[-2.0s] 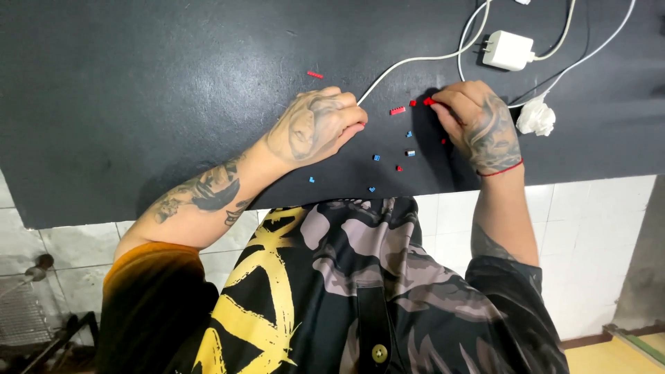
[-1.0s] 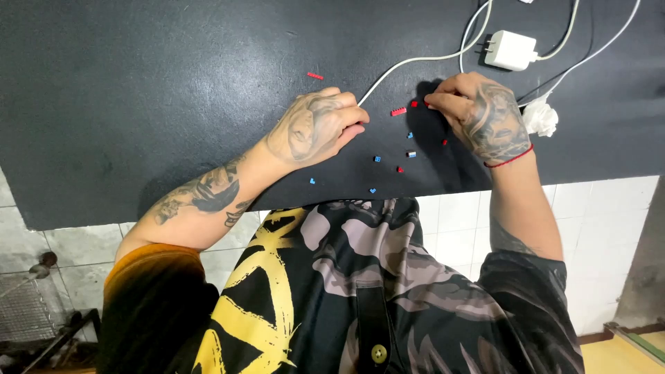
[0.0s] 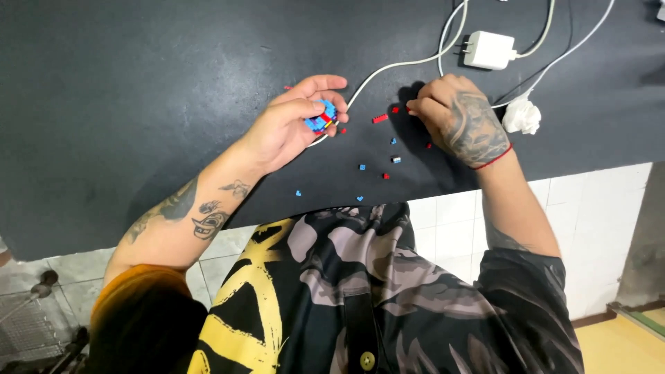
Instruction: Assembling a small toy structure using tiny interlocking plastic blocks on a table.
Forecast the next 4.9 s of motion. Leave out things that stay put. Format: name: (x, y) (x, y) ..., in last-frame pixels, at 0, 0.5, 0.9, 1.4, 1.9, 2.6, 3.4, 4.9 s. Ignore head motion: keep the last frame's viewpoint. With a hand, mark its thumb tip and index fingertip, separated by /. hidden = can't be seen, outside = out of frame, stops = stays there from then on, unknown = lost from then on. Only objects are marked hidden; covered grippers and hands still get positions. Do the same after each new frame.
blue block structure: (321, 116) (316, 118) (311, 99) (422, 79) (533, 98) (508, 112) (477, 129) (603, 90)
small red block piece: hidden hidden hidden (475, 78) (560, 119) (524, 161) (500, 148) (602, 84)
left hand: (319, 112)/(343, 84) (314, 110)/(339, 89) (320, 105)/(332, 87) (456, 79)/(461, 72) (560, 117)/(564, 114) (551, 177)/(551, 183) (468, 151)/(503, 98) (593, 109)/(643, 51)
right hand: (410, 109)/(419, 112) (412, 109)/(424, 116) (436, 98)/(433, 96) (486, 90)/(485, 85) (546, 123)/(556, 123) (492, 154)/(509, 142) (506, 149)/(507, 135) (609, 84)/(613, 77)

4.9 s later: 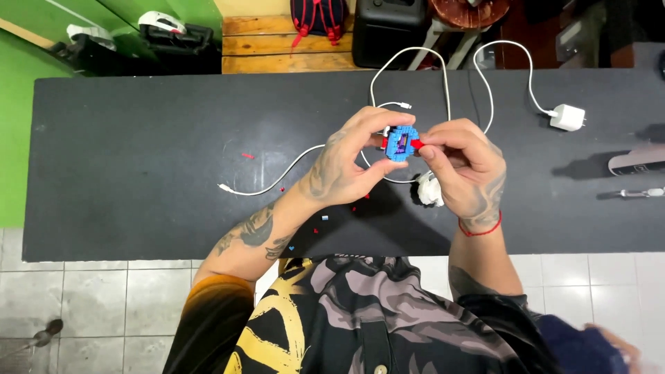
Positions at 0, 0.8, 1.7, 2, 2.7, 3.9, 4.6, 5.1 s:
blue block structure: (400, 143) (371, 146) (372, 157) (385, 155) (377, 175) (363, 162) (357, 149) (374, 161)
small red block piece: (418, 144) (397, 143) (393, 161) (414, 158) hidden hidden hidden (384, 200)
left hand: (405, 159)/(408, 116) (383, 167)/(380, 118) (370, 164)/(383, 132) (379, 158)/(395, 141) (362, 175)/(371, 172) (353, 171)/(359, 164) (351, 155)/(358, 137) (381, 180)/(371, 137)
right hand: (422, 144)/(424, 140) (396, 147)/(397, 139) (394, 160)/(385, 154) (410, 164)/(411, 149) (397, 193)/(396, 174) (385, 180)/(384, 170) (396, 184)/(391, 175) (390, 201)/(389, 196)

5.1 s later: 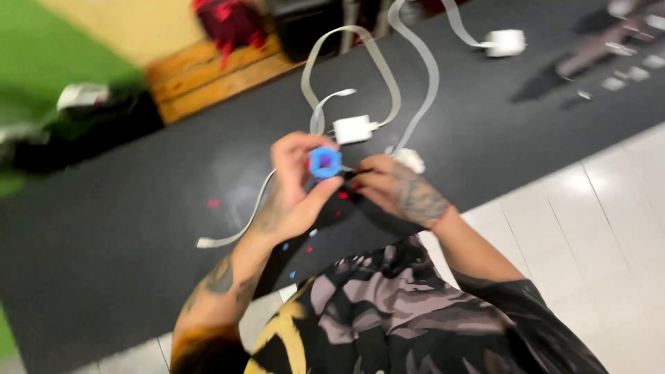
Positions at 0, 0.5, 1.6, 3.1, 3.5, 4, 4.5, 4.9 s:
blue block structure: (325, 163) (320, 167) (319, 161) (302, 162) (161, 187) (156, 198) (138, 196) (153, 206)
small red block piece: (356, 186) (359, 158) (350, 179) stops
small white and blue block: (313, 233) (313, 233) (313, 233) (313, 233) (313, 233) (306, 225) (285, 203) (285, 203)
left hand: (339, 180)/(313, 141) (335, 185)/(320, 148) (328, 177)/(324, 139) (304, 170)/(310, 138) (169, 200)/(154, 178) (175, 209)/(146, 183) (149, 201)/(149, 198) (162, 215)/(162, 201)
right hand: (361, 189)/(358, 184) (349, 167)/(340, 159) (328, 165)/(325, 148) (314, 173)/(308, 153) (324, 188)/(320, 179) (309, 233)/(309, 218) (304, 208)/(301, 199) (297, 243)/(301, 240)

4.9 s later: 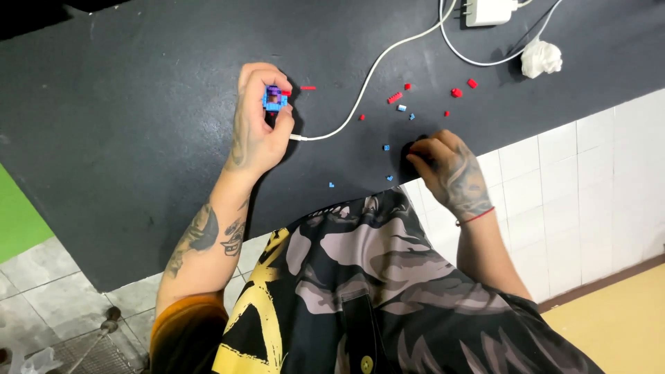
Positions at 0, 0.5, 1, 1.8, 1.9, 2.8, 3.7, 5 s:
blue block structure: (274, 99) (273, 99) (279, 102) (287, 108) (292, 110) (311, 125) (310, 136) (321, 158)
small red block piece: (472, 83) (472, 83) (472, 83) (469, 86) (477, 83) (347, 125) (334, 128) (344, 150)
left hand: (282, 112)/(288, 92) (281, 111)/(275, 76) (286, 114)/(280, 82) (297, 124)/(272, 78) (305, 123)/(278, 83) (330, 142)/(312, 104) (323, 140)/(315, 117) (314, 177)/(329, 179)
right hand: (411, 155)/(416, 152) (404, 136)/(405, 133) (421, 134)/(423, 126) (470, 88)/(475, 85) (477, 87)/(481, 83) (351, 126)/(352, 118) (337, 130)/(339, 122) (343, 156)/(341, 146)

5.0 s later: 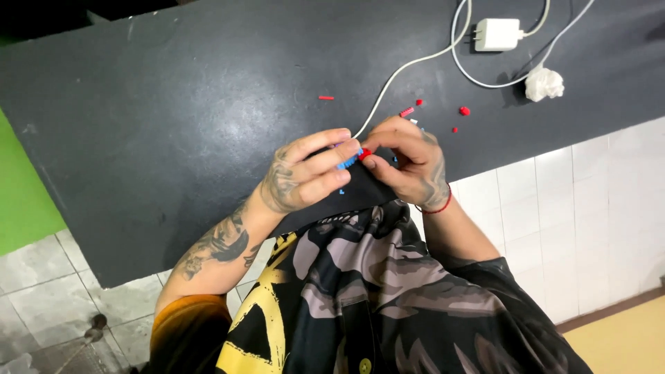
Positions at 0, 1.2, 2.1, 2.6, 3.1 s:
blue block structure: (347, 158) (329, 135) (286, 148) (288, 139) (303, 139)
small red block piece: (366, 154) (434, 109) hidden hidden hidden
left hand: (338, 176)/(354, 178) (343, 144)/(349, 123) (314, 131)/(318, 126) (311, 121)/(312, 117) (323, 122)/(325, 119)
right hand: (364, 159)/(363, 150) (435, 118)/(440, 111) (336, 119)/(328, 114) (321, 113)/(317, 117) (330, 117)/(326, 120)

